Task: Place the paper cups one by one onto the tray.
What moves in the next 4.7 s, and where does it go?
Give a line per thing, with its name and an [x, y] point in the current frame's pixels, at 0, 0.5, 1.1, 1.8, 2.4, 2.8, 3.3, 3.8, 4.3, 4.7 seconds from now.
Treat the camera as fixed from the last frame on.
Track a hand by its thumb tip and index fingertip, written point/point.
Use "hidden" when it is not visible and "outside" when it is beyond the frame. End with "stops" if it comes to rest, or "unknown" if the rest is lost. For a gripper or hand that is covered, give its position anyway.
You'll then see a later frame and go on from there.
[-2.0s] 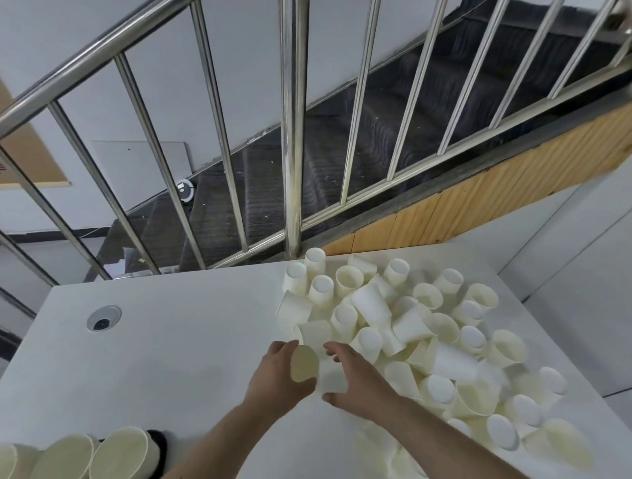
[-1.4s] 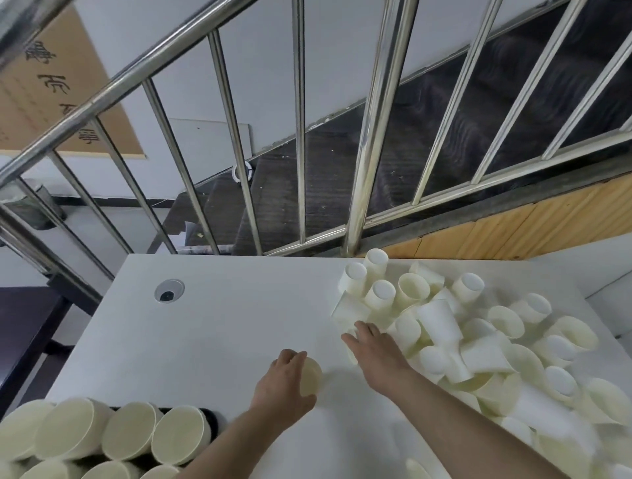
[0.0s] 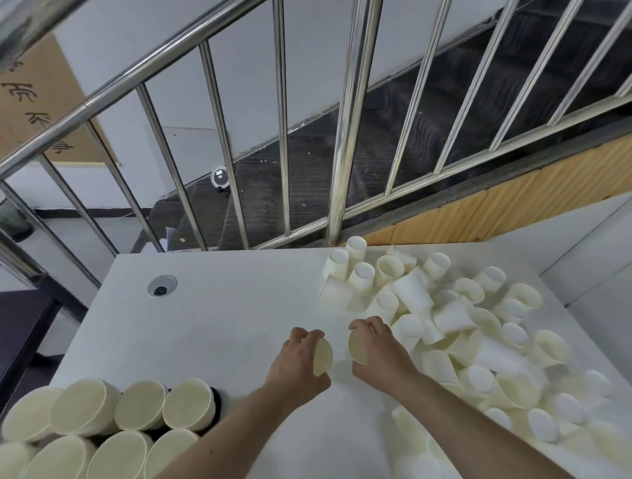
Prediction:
white paper cup: [320, 357] [305, 457] outside outside outside outside outside stops
white paper cup: [359, 347] [353, 435] outside outside outside outside outside stops
white paper cup: [409, 427] [409, 427] [409, 427] [409, 427] [409, 427] [409, 427] [409, 427] [409, 427] [409, 427] [421, 416]
left hand: [325, 374]/[322, 330] outside/[305, 419] outside/[158, 477] outside outside outside outside/[206, 468] outside/[361, 436] [400, 408]/[398, 378] [406, 405]/[406, 394]
right hand: [356, 360]/[350, 324] [350, 450]/[339, 399] outside/[232, 462] outside outside outside outside/[237, 459] [421, 477]/[421, 421] [446, 404]/[447, 370] [456, 402]/[454, 371]

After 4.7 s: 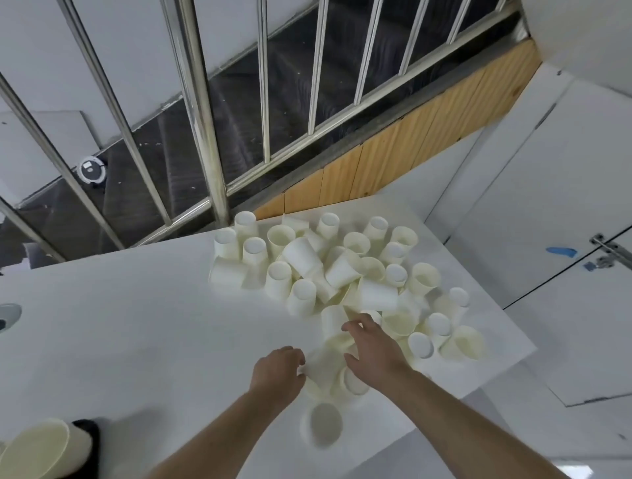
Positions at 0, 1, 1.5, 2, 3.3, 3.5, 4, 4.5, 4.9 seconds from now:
white paper cup: [320, 370] [284, 355] [274, 347] [274, 344] outside outside outside outside outside
white paper cup: [336, 325] [332, 323] [316, 331] [309, 333] outside outside outside outside outside
left hand: [303, 365]/[305, 355] [298, 368]/[288, 322] [280, 357]/[279, 319] [281, 354]/[279, 316] outside outside outside outside outside
right hand: [345, 348]/[343, 322] [347, 326]/[333, 314] [331, 318]/[321, 311] [307, 349]/[297, 309] outside/[170, 454] outside outside outside outside

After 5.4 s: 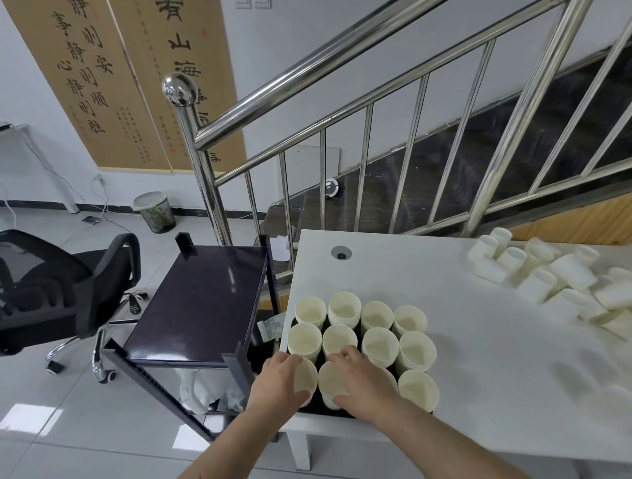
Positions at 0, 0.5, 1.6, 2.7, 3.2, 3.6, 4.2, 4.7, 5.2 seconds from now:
white paper cup: [602, 406] [602, 406] [602, 406] [620, 399] [627, 354] [619, 354] [592, 361] outside outside
white paper cup: outside outside outside outside outside outside outside outside [628, 350]
left hand: [309, 385]/[304, 351] [376, 358]/[364, 326] outside outside/[613, 370] outside/[601, 340] [623, 370]/[592, 325] [585, 379]/[563, 335] outside/[608, 318] outside/[619, 321]
right hand: [338, 393]/[328, 351] [391, 369]/[386, 328] outside outside outside outside/[612, 360] outside/[624, 367] outside/[631, 334] outside/[620, 335]

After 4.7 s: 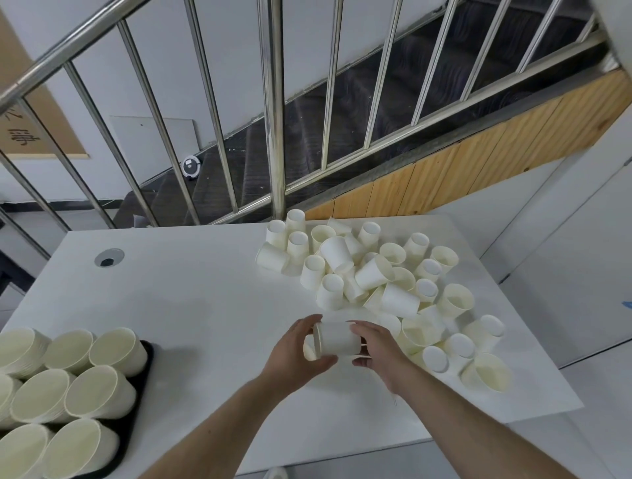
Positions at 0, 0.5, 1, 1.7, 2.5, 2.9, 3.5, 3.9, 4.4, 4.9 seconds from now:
white paper cup: [309, 351] [309, 351] [309, 351] [290, 340] [237, 416] [133, 448] outside outside [24, 454] [36, 449]
white paper cup: [337, 339] [330, 346] [341, 348] [333, 347] [303, 384] [213, 413] [68, 431] [59, 441] [79, 445] [83, 443]
left hand: [337, 357]/[320, 313] [339, 363]/[331, 314] [311, 379]/[304, 329] [297, 356]/[302, 317] [255, 418]/[253, 365] [159, 449]/[153, 387] outside outside/[5, 409] [7, 478]/[21, 418] [15, 468]/[29, 413]
right hand: [351, 327]/[343, 325] [339, 333]/[334, 328] [358, 345]/[348, 341] [328, 359]/[327, 322] [294, 401]/[291, 350] [202, 436]/[195, 377] [37, 463]/[40, 397] [19, 473]/[27, 407] [48, 472]/[58, 413] [49, 465]/[58, 410]

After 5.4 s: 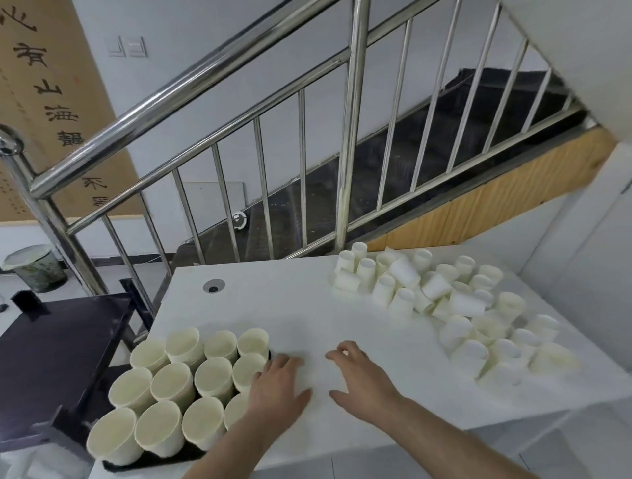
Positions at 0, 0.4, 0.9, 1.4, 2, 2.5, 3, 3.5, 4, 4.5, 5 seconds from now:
white paper cup: [347, 281] [347, 281] [347, 281] [347, 281] [350, 266] [345, 252] [328, 245] [335, 216] stops
white paper cup: [365, 270] [365, 270] [365, 270] [365, 270] [365, 270] [365, 270] [364, 271] [361, 280] [350, 271] [350, 276] [353, 288]
left hand: [313, 382]/[305, 352] [390, 367]/[378, 340] [377, 317]/[365, 301] [351, 277]/[341, 269] [342, 273]/[341, 276] [343, 273]/[336, 266] [328, 291]/[322, 269] [343, 279]/[331, 260] [354, 268]/[340, 251] [352, 277]/[344, 256] [337, 288]/[329, 267]
right hand: [329, 385]/[325, 347] [409, 367]/[403, 332] [391, 325]/[389, 302] [364, 287]/[363, 273] [356, 283]/[356, 268] [343, 283]/[343, 270] [361, 267]/[360, 254] [359, 270]/[360, 266] [361, 260]/[354, 264] [359, 266]/[353, 264] [361, 276]/[359, 273]

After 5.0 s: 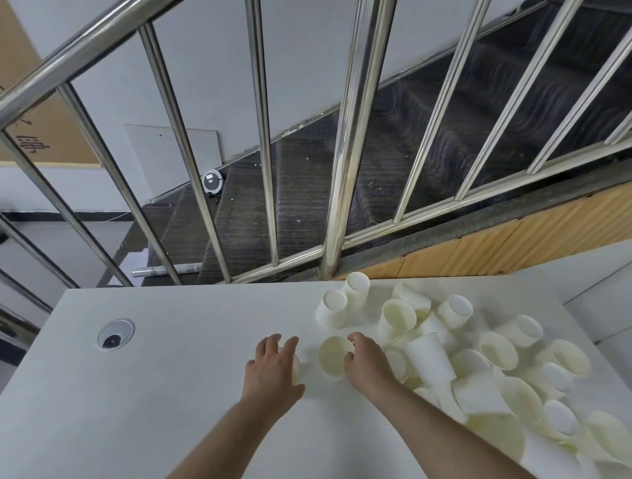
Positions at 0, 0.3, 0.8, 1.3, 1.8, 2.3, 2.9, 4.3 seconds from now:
white paper cup: [292, 366] [287, 376] outside hidden hidden hidden hidden hidden
white paper cup: [336, 356] [330, 363] [342, 394] outside outside outside outside outside
left hand: [303, 379]/[296, 332] [299, 379]/[296, 339] [304, 413]/[306, 360] outside outside outside outside outside
right hand: [349, 351]/[347, 336] [321, 382]/[320, 337] [346, 409]/[331, 354] outside outside outside outside outside

